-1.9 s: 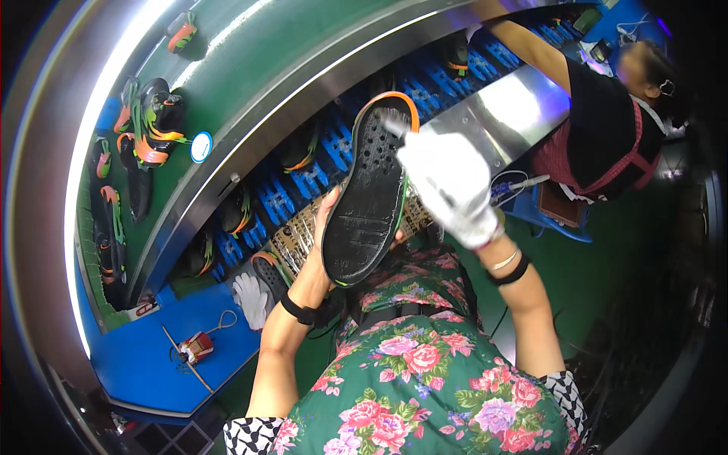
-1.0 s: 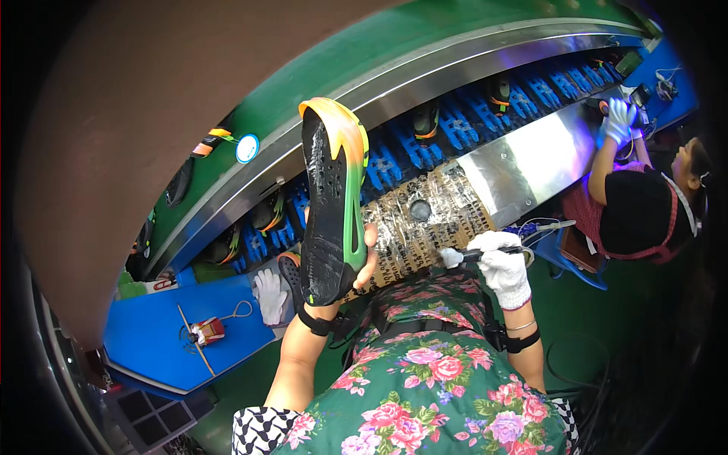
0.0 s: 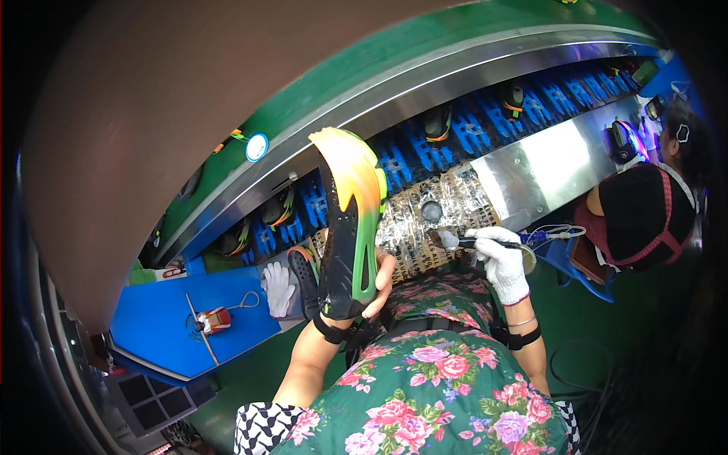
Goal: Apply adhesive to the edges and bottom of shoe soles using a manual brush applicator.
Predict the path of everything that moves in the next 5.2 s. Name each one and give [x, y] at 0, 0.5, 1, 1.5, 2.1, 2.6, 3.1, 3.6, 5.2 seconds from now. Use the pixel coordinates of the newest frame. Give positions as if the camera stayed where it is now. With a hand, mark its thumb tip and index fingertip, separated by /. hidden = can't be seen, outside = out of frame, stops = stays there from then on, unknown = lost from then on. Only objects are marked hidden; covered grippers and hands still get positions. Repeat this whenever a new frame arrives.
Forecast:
glue brush applicator: [472, 242] [468, 243] [462, 244] [451, 245] [455, 243] [461, 239] [464, 235] [491, 227] [499, 192]
black sole with orange-green trim: [350, 223] [348, 231] [340, 237] [326, 237] [269, 110] [259, 107] [249, 103] [240, 100] [240, 100]
black sole with orange-green trim: hidden hidden hidden hidden hidden hidden hidden [352, 55] [466, 237]
left hand: [336, 250]/[370, 219] [331, 252]/[370, 234] [320, 256]/[358, 234] [319, 265]/[345, 235] [240, 111]/[280, 85] [261, 111]/[306, 91] [420, 1]/outside [321, 84]/[317, 77] [419, 241]/[466, 209]
right hand: [480, 244]/[478, 235] [475, 245]/[473, 236] [468, 247]/[466, 236] [460, 245]/[457, 235] [462, 246]/[461, 235] [466, 241]/[465, 231] [472, 238]/[469, 227] [498, 229]/[491, 220] [505, 251]/[504, 228]

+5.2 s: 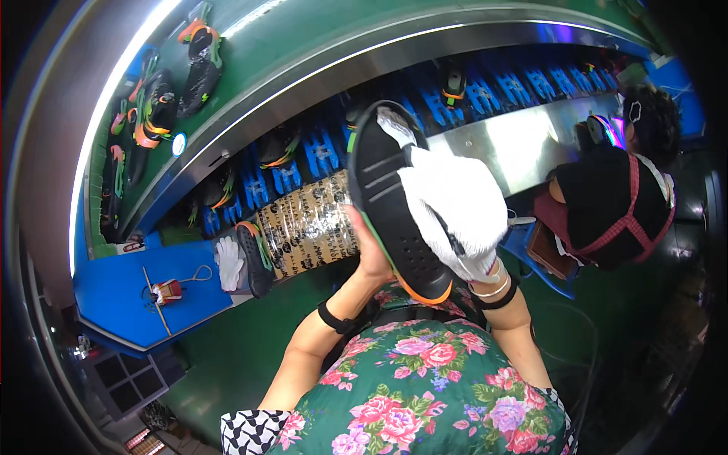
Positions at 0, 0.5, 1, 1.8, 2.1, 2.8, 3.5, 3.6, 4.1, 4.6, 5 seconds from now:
glue brush applicator: [409, 146] [326, 200] [291, 235] [290, 227] [300, 231] [349, 243] [370, 255] [375, 249] [368, 257] [368, 255] [376, 248]
black sole with orange-green trim: [396, 205] [358, 212] [325, 209] [305, 203] [299, 200] [323, 181] [317, 182] [315, 182] [311, 179] [304, 175] [295, 170]
left hand: [343, 204]/[399, 179] [301, 214]/[359, 191] [284, 222]/[325, 196] [261, 211]/[329, 200] [258, 207]/[333, 202] [281, 195]/[352, 175] [271, 203]/[354, 175] [271, 204]/[352, 176] [268, 202]/[346, 176] [274, 193]/[340, 171] [278, 186]/[344, 168]
right hand: [422, 209]/[411, 178] [350, 246]/[331, 230] [313, 261]/[306, 252] [306, 266]/[288, 252] [318, 264]/[305, 254] [366, 274]/[358, 264] [387, 272]/[385, 263] [387, 267]/[387, 259] [383, 267]/[382, 258] [382, 273]/[382, 266] [387, 263]/[388, 257]

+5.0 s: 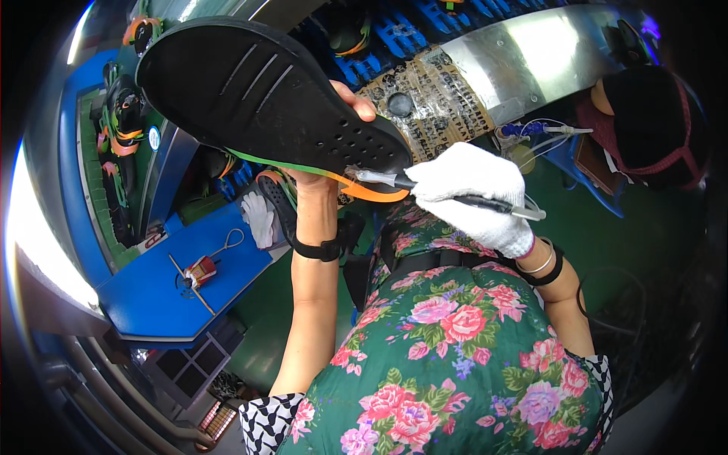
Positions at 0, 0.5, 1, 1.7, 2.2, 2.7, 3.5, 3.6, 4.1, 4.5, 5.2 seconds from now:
glue brush applicator: [407, 182] [410, 185] [391, 196] [399, 198] [402, 199] [385, 214] [392, 195] [394, 221] [392, 194] [392, 220] [422, 164]
black sole with orange-green trim: [279, 109] [265, 104] [273, 99] [263, 111] [262, 116] [264, 118] [303, 94] [322, 92] [367, 94] [404, 102] [398, 112]
left hand: [262, 135]/[344, 90] [252, 133]/[330, 84] [247, 146]/[337, 80] [257, 144]/[330, 89] [255, 163]/[333, 93] [248, 169]/[339, 97] [282, 108]/[356, 84] [273, 104]/[365, 84] [267, 84]/[389, 52] [334, 62]/[416, 75] [349, 73]/[422, 93]
right hand: [425, 199]/[425, 191] [430, 206]/[425, 191] [421, 235]/[405, 225] [427, 237]/[411, 228] [429, 238]/[414, 231] [420, 251]/[398, 244] [420, 224]/[414, 215] [424, 234]/[418, 225] [420, 223]/[408, 216] [425, 236]/[408, 228] [447, 173]/[441, 157]

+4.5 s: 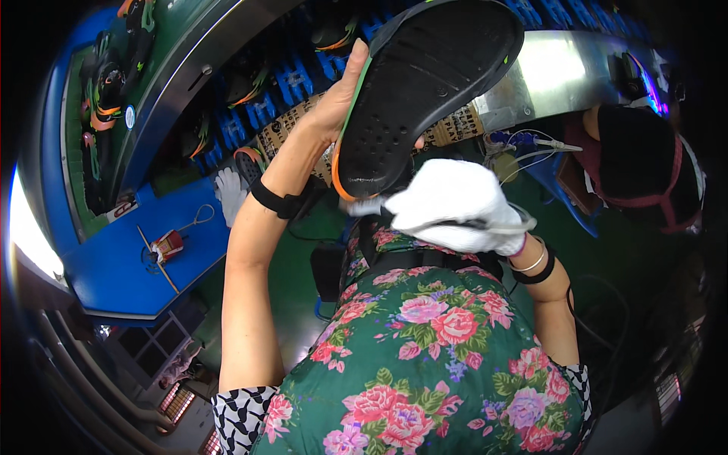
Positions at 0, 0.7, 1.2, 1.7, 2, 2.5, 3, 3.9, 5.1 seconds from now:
glue brush applicator: [384, 207] [423, 154] [435, 118] [414, 124] [380, 92] [368, 85] [367, 130] [361, 170] [382, 180]
black sole with orange-green trim: [412, 91] [400, 100] [396, 99] [380, 106] [375, 107] [376, 103] [360, 88] [304, 68] [346, 63]
left hand: [350, 38]/[427, 67] [359, 53]/[427, 86] [403, 114]/[426, 110] [323, 121]/[395, 100] [324, 117]/[410, 93] [339, 123]/[403, 105] [317, 110]/[390, 80] [270, 87]/[360, 28] [271, 79]/[390, 43]
right hand: [415, 228]/[402, 218] [447, 167]/[444, 150] [459, 136]/[452, 123] [435, 152]/[434, 139] [422, 151]/[395, 119] [401, 155]/[381, 128] [406, 157]/[396, 141] [396, 204]/[385, 195] [408, 214]/[397, 207]

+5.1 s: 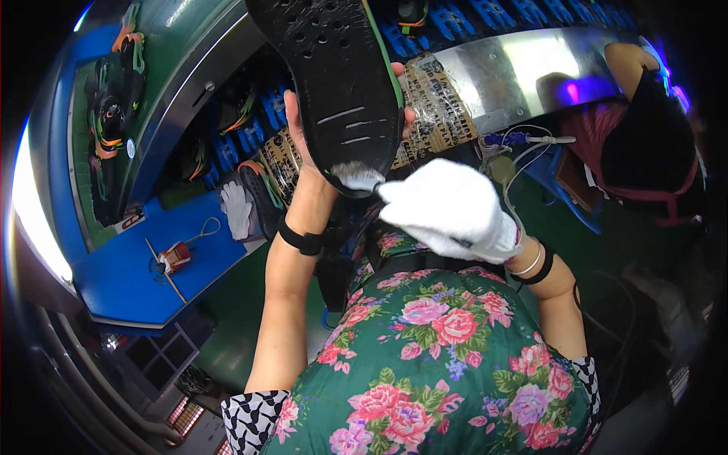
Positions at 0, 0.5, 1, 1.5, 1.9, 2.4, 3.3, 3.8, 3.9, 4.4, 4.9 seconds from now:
glue brush applicator: [378, 187] [379, 216] [395, 206] [400, 137] [501, 157] [471, 145] [457, 144] [444, 151] [438, 152] [453, 139] [483, 136]
black sole with orange-green trim: [339, 77] [408, 88] [387, 85] [377, 107] [307, 110] [250, 129] [240, 151] [202, 37] outside [171, 18] [156, 38]
left hand: [270, 96]/[379, 55] [332, 80]/[389, 79] [328, 77]/[399, 74] [336, 105]/[394, 101] [264, 126]/[339, 105] [235, 146]/[274, 148] [228, 194]/[252, 115] [125, 92]/[224, 12] [136, 42]/outside [214, 17]/outside outside
right hand: [405, 218]/[393, 211] [412, 237]/[397, 231] [417, 208]/[414, 198] [421, 179]/[404, 165] [523, 165]/[527, 151] [495, 148]/[488, 133] [474, 147]/[466, 132] [457, 155]/[454, 142] [454, 157]/[450, 143] [465, 137]/[460, 125] [484, 137]/[474, 116]

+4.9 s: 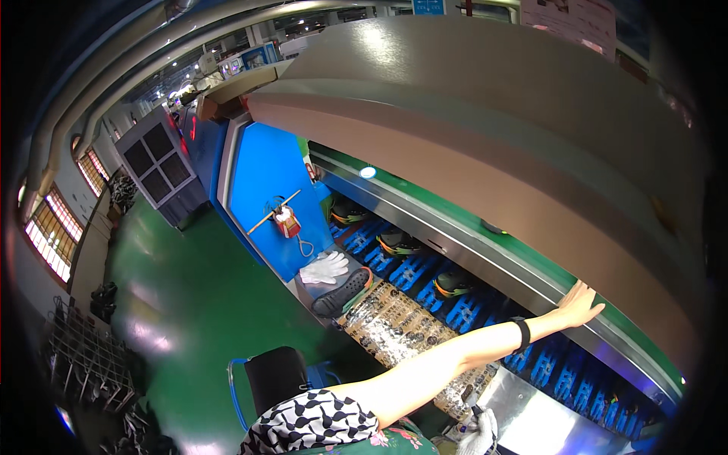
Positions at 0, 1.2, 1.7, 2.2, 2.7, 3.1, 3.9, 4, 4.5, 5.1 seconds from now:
glue brush applicator: [469, 423] [468, 398] [468, 392] [469, 383] [449, 361] [470, 355] [448, 347] [463, 354] [455, 349] [455, 356]
black sole with orange-green trim: hidden [522, 288] [478, 317] [412, 365] [425, 349] [440, 365] [447, 358] [442, 357] [452, 346] [458, 343]
left hand: [594, 303]/[595, 277] [511, 288]/[512, 267] [464, 332]/[490, 314] [414, 346]/[440, 361] [399, 318]/[445, 360] [411, 330]/[453, 361] [421, 335]/[453, 358] [417, 329]/[450, 344] [421, 327]/[454, 352] [426, 320]/[462, 353]
right hand: [469, 424]/[478, 410] [483, 395]/[487, 381] [495, 380]/[499, 368] [492, 384]/[493, 371] [449, 375]/[462, 362] [461, 377]/[468, 371] [448, 380]/[460, 370] [443, 379]/[456, 368] [435, 375]/[447, 359] [435, 384]/[445, 370]

